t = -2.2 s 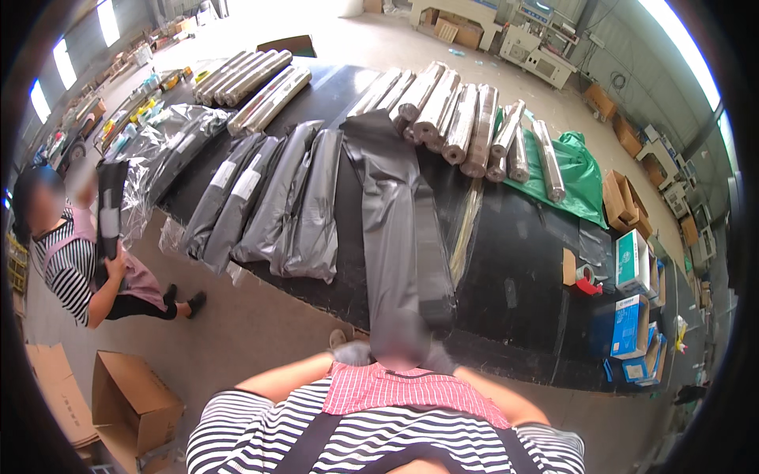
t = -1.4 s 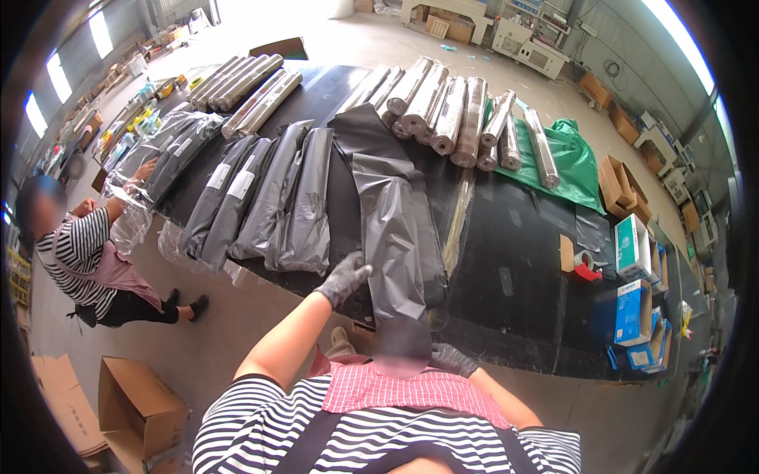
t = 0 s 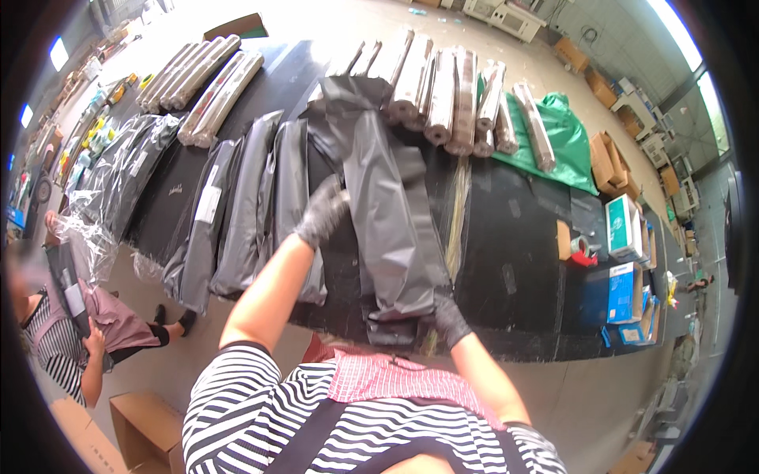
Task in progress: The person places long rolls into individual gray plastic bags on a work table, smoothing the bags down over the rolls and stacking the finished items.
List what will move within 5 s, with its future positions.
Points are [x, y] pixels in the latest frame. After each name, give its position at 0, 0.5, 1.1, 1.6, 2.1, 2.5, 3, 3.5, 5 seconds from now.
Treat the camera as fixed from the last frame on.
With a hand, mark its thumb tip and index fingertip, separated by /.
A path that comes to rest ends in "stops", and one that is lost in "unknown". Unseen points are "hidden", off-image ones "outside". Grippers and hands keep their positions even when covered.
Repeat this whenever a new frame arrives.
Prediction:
gray bagged roll: [385, 219] [378, 223] [387, 245] [392, 257] [381, 255] [393, 281] [403, 290] [402, 290] [386, 263]
left hand: [350, 192]/[337, 176] [399, 328]/[395, 328] [403, 336]/[404, 337] [416, 355]/[414, 352] [405, 362]/[404, 364] [413, 397]/[413, 390] [419, 407]/[418, 401] [379, 370]/[388, 349] [376, 323]/[378, 320]
right hand: [424, 300]/[417, 295] [412, 326]/[404, 323] [443, 325]/[436, 320] [424, 342]/[417, 338] [435, 344]/[429, 343] [467, 374]/[470, 371] [416, 401]/[414, 393] [505, 427]/[506, 422] [444, 302]/[442, 298]

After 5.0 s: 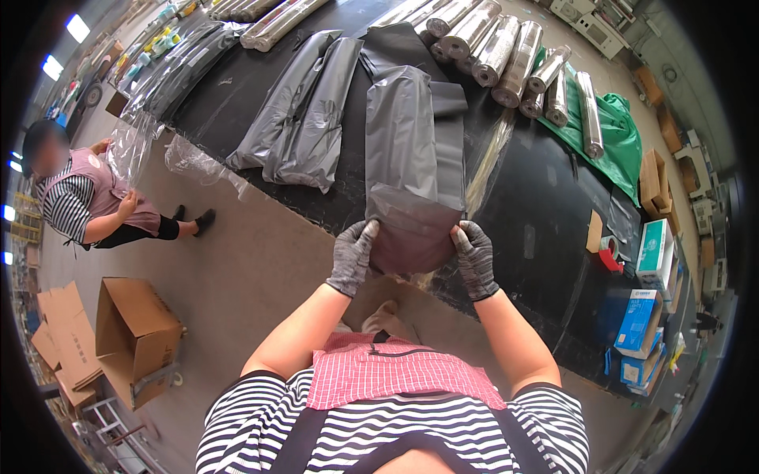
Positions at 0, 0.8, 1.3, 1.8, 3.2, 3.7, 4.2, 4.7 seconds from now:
gray bagged roll: [403, 166] [400, 152] [305, 73] [302, 100] [276, 91] stops
stack of flat gray bags: [448, 130] [448, 130] [448, 130] [448, 130] [448, 130] [448, 130] [448, 130] [423, 137]
wrapped patterned roll: [268, 21] [268, 21] [268, 21] [268, 21] outside [505, 89] [516, 183] [516, 183]
wrapped patterned roll: [288, 23] [288, 23] [288, 23] [288, 23] [315, 12] [530, 139] [552, 226] [560, 252]
left hand: [374, 224]/[379, 226] [415, 211]/[385, 191] [302, 125]/[275, 92] [242, 75]/[239, 68] outside [429, 146]/[446, 91] [395, 132]/[388, 112] [381, 74]/[360, 61]
right hand: [452, 228]/[452, 225] [420, 194]/[423, 189] [333, 119]/[346, 109] [290, 125]/[328, 118] [316, 6]/[309, 19] [489, 139]/[494, 142] [525, 231]/[534, 218] [437, 193]/[457, 188]

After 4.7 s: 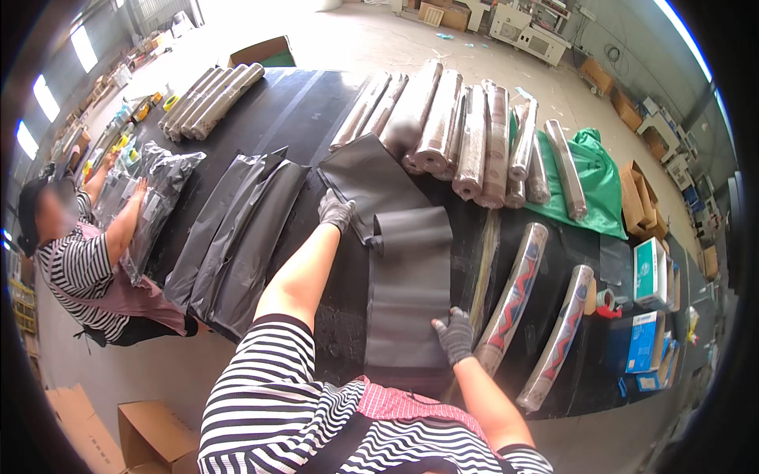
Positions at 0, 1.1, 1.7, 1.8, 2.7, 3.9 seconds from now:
stack of flat gray bags: [406, 249] [409, 257] [357, 172] [362, 190] [376, 251] [320, 223]
wrapped patterned roll: [512, 302] [512, 302] [512, 302] [512, 302] [498, 316] [418, 370]
left hand: [352, 203]/[326, 189] [352, 198]/[345, 193] [341, 67]/[336, 46] [345, 80]/[337, 53] [348, 293]/[347, 263] [377, 313]/[376, 307]
right hand: [435, 320]/[453, 308] [436, 327]/[455, 316] [392, 276]/[404, 269] [392, 272]/[404, 266] [476, 339]/[519, 323] [430, 420]/[451, 379]

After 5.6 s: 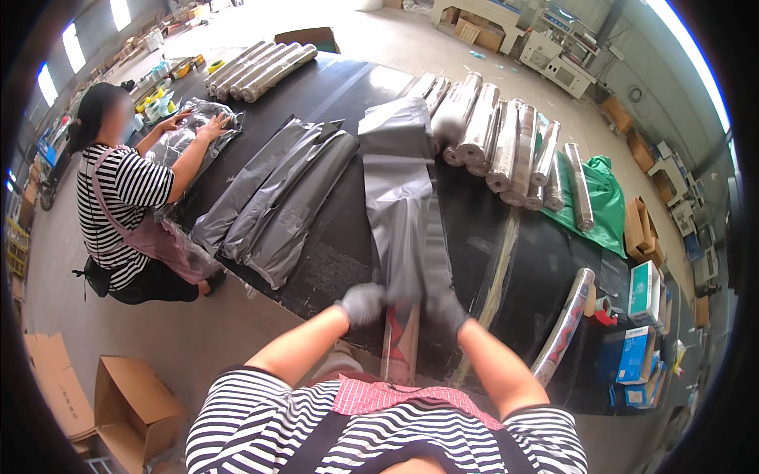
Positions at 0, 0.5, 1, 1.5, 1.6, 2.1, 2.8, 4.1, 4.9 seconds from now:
gray plastic bag: [406, 231] [415, 278] [413, 281] [412, 261] [413, 265] [408, 295] [411, 310] [408, 313] [407, 300]
left hand: [381, 312]/[390, 309] [378, 392]/[381, 370] [379, 342]/[393, 344] [410, 333]/[408, 334] [402, 342]/[393, 343] [377, 372]/[374, 372] [378, 398]/[381, 407] [374, 408]/[370, 415] [376, 357]/[398, 344]
right hand: [427, 303]/[424, 299] [447, 382]/[440, 378] [431, 343]/[432, 350] [429, 335]/[426, 338] [441, 340]/[441, 342] [438, 389]/[439, 388] [386, 417]/[386, 409] outside [451, 376]/[447, 368]

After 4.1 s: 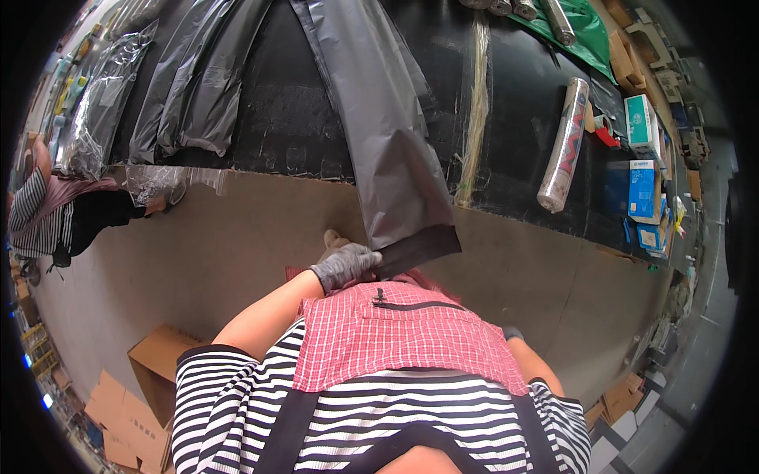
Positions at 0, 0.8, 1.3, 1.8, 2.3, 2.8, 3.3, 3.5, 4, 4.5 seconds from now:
gray bagged roll: [221, 77] [221, 77] [221, 77] [221, 77] [221, 77] [221, 77] [221, 77] [221, 77] [221, 77] [189, 68]
gray bagged roll: [164, 77] [164, 77] [164, 77] [164, 77] [164, 77] [166, 65] [138, 78] [131, 77] [123, 84] [123, 84]
gray bagged roll: [187, 77] [187, 77] [187, 77] [187, 77] [187, 77] [187, 77] [187, 77] [187, 77] [153, 67] [153, 76]
gray plastic bag: [382, 130] [380, 101] [356, 36] [352, 35] [334, 18] [251, 56] [214, 54] [202, 51] [208, 58] [210, 52]
left hand: [377, 257]/[376, 268] [359, 191]/[381, 167] [334, 88]/[340, 95] [354, 76]/[335, 59] [374, 82]/[328, 56] [168, 90]/[146, 75] [144, 102]/[124, 93] [158, 75]/[148, 62] [159, 91]/[143, 81] [194, 92]/[175, 71]
right hand: [499, 333]/[505, 329] [456, 187]/[448, 176] [400, 56]/[405, 66] [387, 56]/[394, 40] [353, 50]/[359, 59] [264, 80]/[302, 64] [224, 74]/[257, 63] [211, 67]/[244, 54] [224, 74]/[257, 60] [216, 71]/[247, 63]

